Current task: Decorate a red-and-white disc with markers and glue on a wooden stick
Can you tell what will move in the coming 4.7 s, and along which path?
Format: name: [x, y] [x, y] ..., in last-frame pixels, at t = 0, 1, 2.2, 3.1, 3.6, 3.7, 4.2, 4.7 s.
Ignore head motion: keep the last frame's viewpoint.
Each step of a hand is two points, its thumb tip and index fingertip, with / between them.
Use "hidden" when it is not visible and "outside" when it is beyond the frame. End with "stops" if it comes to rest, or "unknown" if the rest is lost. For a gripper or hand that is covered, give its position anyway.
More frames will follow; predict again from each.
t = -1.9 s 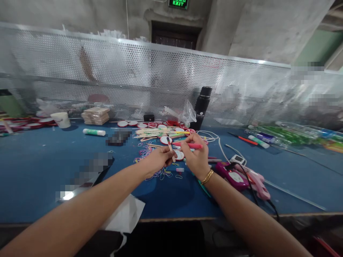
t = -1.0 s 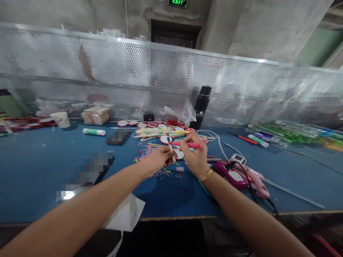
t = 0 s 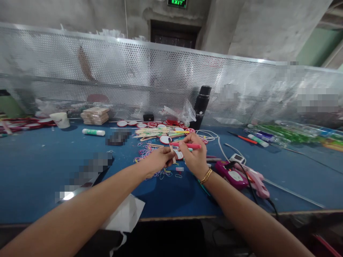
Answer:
wooden craft stick: [172, 150] [171, 148] [171, 149] [157, 137] [157, 140] [156, 140] stops
red marker: [186, 146] [187, 145] [187, 145] [183, 152] [186, 147] [186, 141] [190, 143] [183, 149]
left hand: [179, 152]/[174, 159] [176, 152]/[173, 158] [177, 153]/[173, 159] [161, 143]/[163, 143] [170, 144]/[164, 145] [173, 142]/[166, 144] [167, 140]/[163, 144] [165, 140]/[159, 145]
right hand: [182, 141]/[183, 147] [182, 141]/[184, 148] [183, 141]/[184, 147] [180, 157]/[177, 150] [179, 153]/[177, 147] [178, 147]/[177, 139] [180, 142]/[176, 136] [178, 147]/[179, 148]

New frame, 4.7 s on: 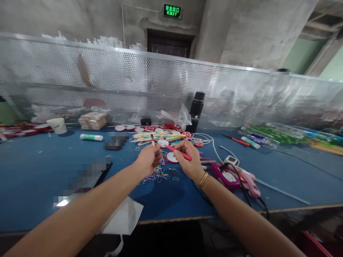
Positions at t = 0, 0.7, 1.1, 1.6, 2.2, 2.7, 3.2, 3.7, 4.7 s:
wooden craft stick: [153, 142] [155, 140] [153, 139] [156, 143] [160, 146] [159, 144] [160, 145] [161, 144] [158, 142]
red marker: [180, 153] [182, 146] [190, 139] [191, 145] [186, 148] [186, 148] [186, 148] [186, 148] hidden
light grey marker: hidden hidden [193, 164] [193, 164] [193, 164] [190, 157] [184, 152] [196, 161] [180, 145]
left hand: [163, 145]/[157, 149] [168, 142]/[164, 144] [163, 140]/[164, 142] [162, 145]/[164, 146] [165, 148]/[168, 151] [166, 148]/[168, 150] [167, 149]/[169, 151] [167, 148]/[169, 151] [170, 145]/[165, 151]
right hand: [175, 151]/[175, 152] [179, 142]/[181, 147] [196, 141]/[192, 138] [199, 145]/[193, 145] [195, 157]/[193, 154] [194, 157]/[192, 156] [191, 153]/[189, 152] [202, 156]/[199, 157] [181, 146]/[179, 138]

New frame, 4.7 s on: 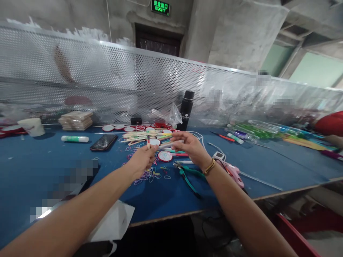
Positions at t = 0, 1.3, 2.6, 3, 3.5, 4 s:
wooden craft stick: [148, 143] [155, 145] [158, 147] stops
light grey marker: [170, 144] [182, 147] [176, 153] stops
left hand: [161, 145]/[156, 151] [163, 144]/[159, 152] [170, 152]/[167, 160] stops
right hand: [171, 146]/[169, 137] [169, 150]/[173, 144] [169, 151]/[170, 153] stops

